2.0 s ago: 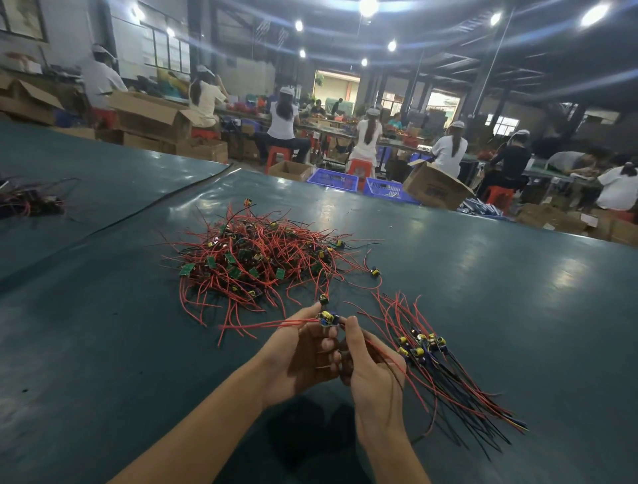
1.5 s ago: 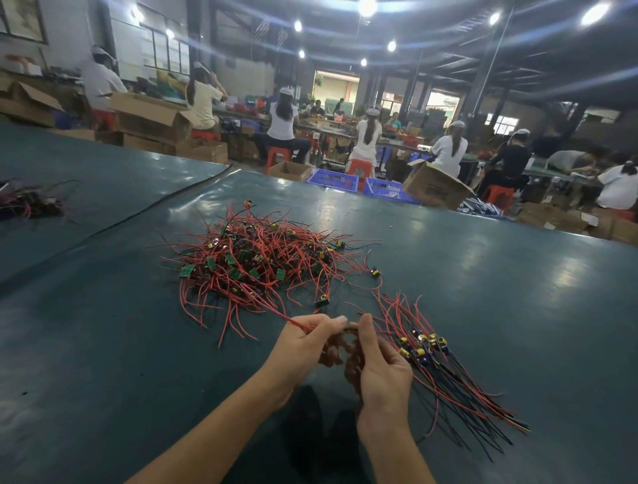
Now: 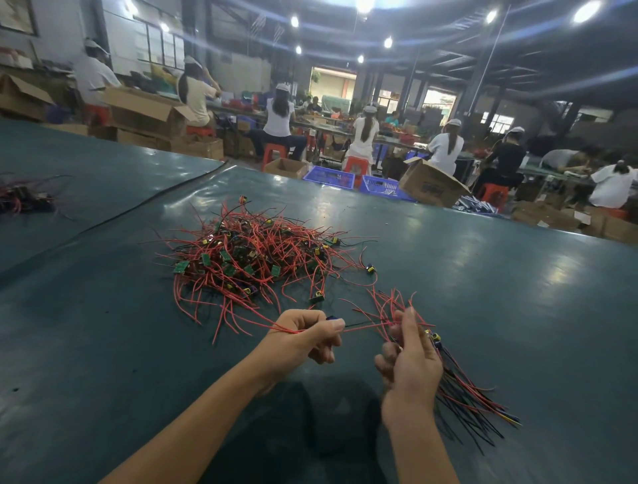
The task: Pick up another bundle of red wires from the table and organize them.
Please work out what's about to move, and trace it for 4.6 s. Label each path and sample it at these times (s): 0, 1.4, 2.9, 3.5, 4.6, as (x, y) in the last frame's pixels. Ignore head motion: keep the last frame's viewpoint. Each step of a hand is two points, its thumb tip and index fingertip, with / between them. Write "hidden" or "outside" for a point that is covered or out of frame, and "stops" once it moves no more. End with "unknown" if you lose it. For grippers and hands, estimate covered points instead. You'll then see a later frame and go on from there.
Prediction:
small circuit board with red and black wires: (332, 321) (427, 349) stops
small circuit board with red and black wires: (317, 297) (320, 296) (337, 321) (346, 327) (347, 330)
left hand: (348, 322)/(334, 346) (310, 337)/(312, 320) (322, 309)/(319, 317) (346, 320)/(347, 345) (353, 326)/(351, 337)
right hand: (402, 308)/(391, 319) (318, 314)/(308, 298) (357, 315)/(348, 327) (352, 315)/(340, 315) (347, 317)/(340, 324)

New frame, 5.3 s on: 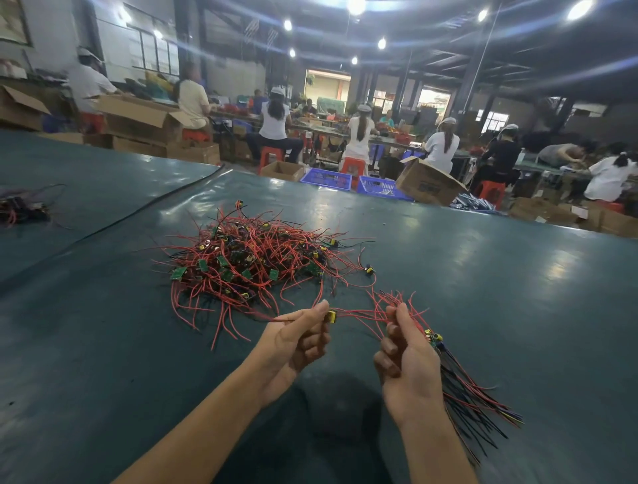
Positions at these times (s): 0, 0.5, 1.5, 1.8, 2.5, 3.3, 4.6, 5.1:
small circuit board with red and black wires: (329, 316) (309, 298) (338, 334) (359, 328) (335, 328) (339, 329) hidden hidden
left hand: (330, 307)/(335, 323) (310, 294)/(308, 298) (340, 315)/(320, 351) (354, 367)/(368, 347) (334, 311)/(341, 343) (336, 315)/(342, 340) (304, 329)/(299, 306) (315, 328)/(308, 313)
right hand: (394, 306)/(385, 311) (397, 307)/(388, 311) (342, 321)/(334, 331) (369, 315)/(355, 324) (394, 319)/(391, 327) (383, 313)/(380, 322) (404, 320)/(397, 318) (398, 320)/(395, 322)

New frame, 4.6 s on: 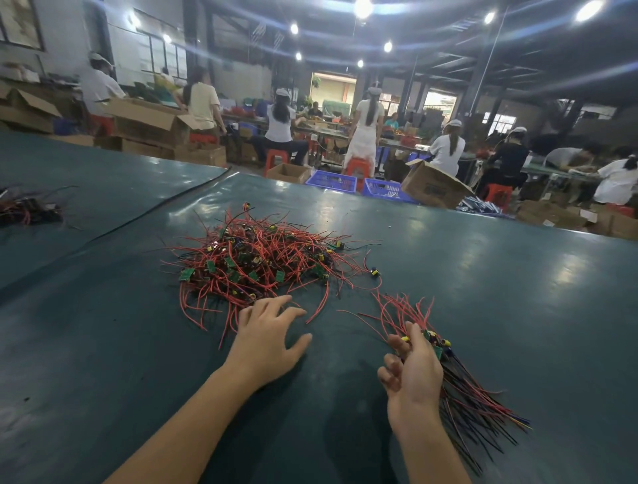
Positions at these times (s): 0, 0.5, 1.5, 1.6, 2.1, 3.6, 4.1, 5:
small circuit board with red and black wires: hidden hidden (336, 318) (332, 312) (314, 282) (345, 337) (350, 343) (348, 343)
left hand: (310, 331)/(305, 307) (321, 329)/(314, 315) (335, 313)/(346, 331) (329, 307)/(339, 314) (318, 279)/(322, 276) (354, 318)/(349, 368) (363, 340)/(343, 386) (364, 346)/(340, 382)
right hand: (410, 323)/(403, 321) (403, 322)/(401, 324) (338, 343)/(342, 336) (336, 338)/(339, 340) (342, 324)/(338, 320) (352, 322)/(338, 348) (406, 315)/(381, 326) (400, 324)/(391, 329)

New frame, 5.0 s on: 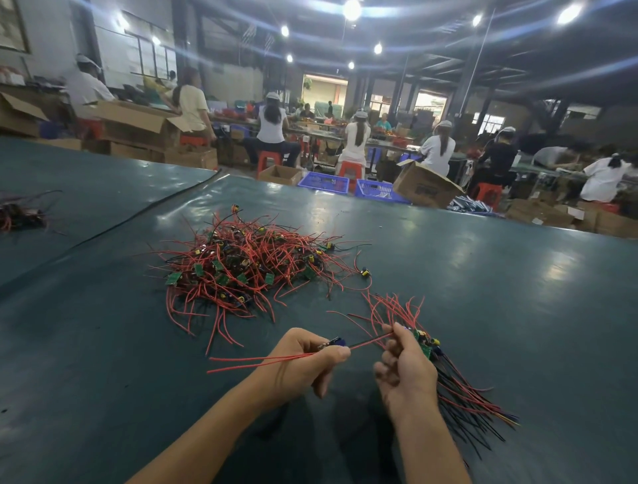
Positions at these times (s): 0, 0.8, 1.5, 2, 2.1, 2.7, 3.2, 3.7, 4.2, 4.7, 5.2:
small circuit board with red and black wires: (336, 344) (299, 304) (274, 299) (338, 366) (341, 356) (335, 347) (351, 367) (336, 331) (404, 333) hidden hidden
left hand: (351, 347)/(327, 384) (301, 298)/(312, 309) (279, 280)/(286, 299) (357, 353)/(337, 375) (359, 356)/(338, 374) (353, 348)/(331, 367) (362, 378)/(343, 386) (335, 333)/(347, 345) (307, 325)/(310, 316) (264, 321)/(254, 296) (182, 287)/(147, 268)
right hand: (388, 324)/(380, 329) (380, 317)/(372, 328) (397, 311)/(358, 322) (334, 329)/(327, 344) (344, 327)/(334, 340) (375, 312)/(362, 324) (418, 317)/(402, 321) (336, 323)/(329, 335) (398, 330)/(391, 354) (343, 347)/(343, 343) (355, 345)/(356, 343)

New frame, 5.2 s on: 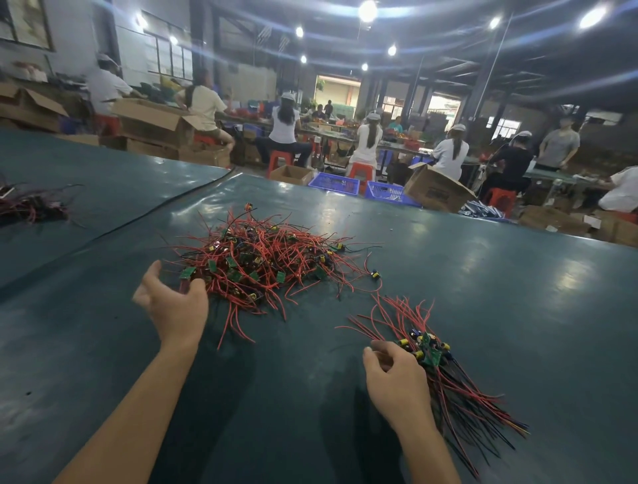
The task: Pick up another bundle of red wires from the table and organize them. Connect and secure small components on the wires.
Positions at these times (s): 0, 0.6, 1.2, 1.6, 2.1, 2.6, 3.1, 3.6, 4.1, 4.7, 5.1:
small circuit board with red and black wires: (187, 272) (193, 269) (320, 276) (360, 326) (347, 336) (345, 344) (339, 336) (321, 319) (345, 340) (338, 342) (320, 312)
left hand: (196, 282)/(164, 262) (201, 283)/(198, 271) (302, 308)/(314, 284) (325, 335)/(341, 330) (346, 326)/(332, 358) (353, 330)/(340, 371) (342, 317)/(337, 362) (334, 307)/(317, 347) (351, 330)/(336, 372) (348, 329)/(331, 369) (337, 316)/(335, 329)
right hand: (365, 346)/(365, 344) (363, 345)/(364, 342) (363, 327)/(351, 341) (358, 325)/(355, 328) (347, 326)/(336, 324) (396, 322)/(387, 321) (338, 324)/(327, 343) (406, 321)/(394, 325) (349, 321)/(338, 337) (403, 320)/(391, 325) (402, 313)/(387, 321)

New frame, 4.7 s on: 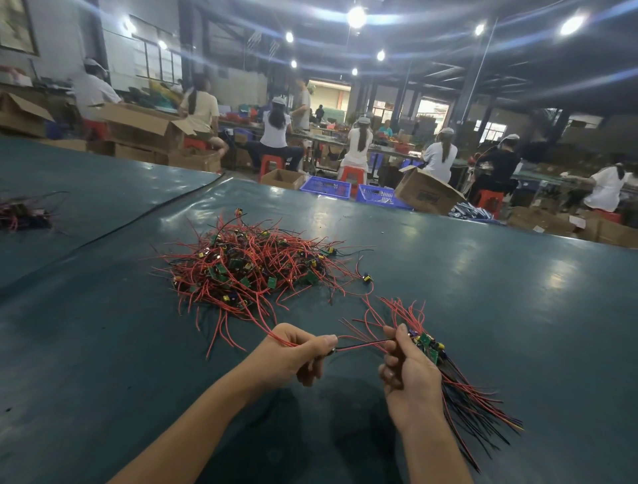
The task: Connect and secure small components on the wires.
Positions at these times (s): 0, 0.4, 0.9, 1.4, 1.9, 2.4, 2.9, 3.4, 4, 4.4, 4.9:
small circuit board with red and black wires: (329, 348) (310, 319) (277, 296) (327, 364) (344, 330) (329, 346) (321, 343) (334, 345) (336, 331) (354, 328) hidden
left hand: (339, 334)/(322, 375) (327, 321)/(326, 334) (274, 284)/(291, 301) (339, 338)/(337, 376) (355, 359)/(352, 360) (345, 329)/(327, 375) (338, 326)/(338, 368) (348, 331)/(327, 379) (339, 347)/(330, 327) (334, 349)/(332, 335) (249, 314)/(236, 278)
right hand: (394, 324)/(382, 329) (392, 317)/(378, 325) (366, 326)/(349, 331) (321, 334)/(303, 351) (352, 328)/(339, 338) (368, 323)/(362, 338) (337, 328)/(326, 343) (403, 319)/(393, 323) (339, 322)/(329, 335) (341, 325)/(341, 329) (377, 345)/(390, 330)

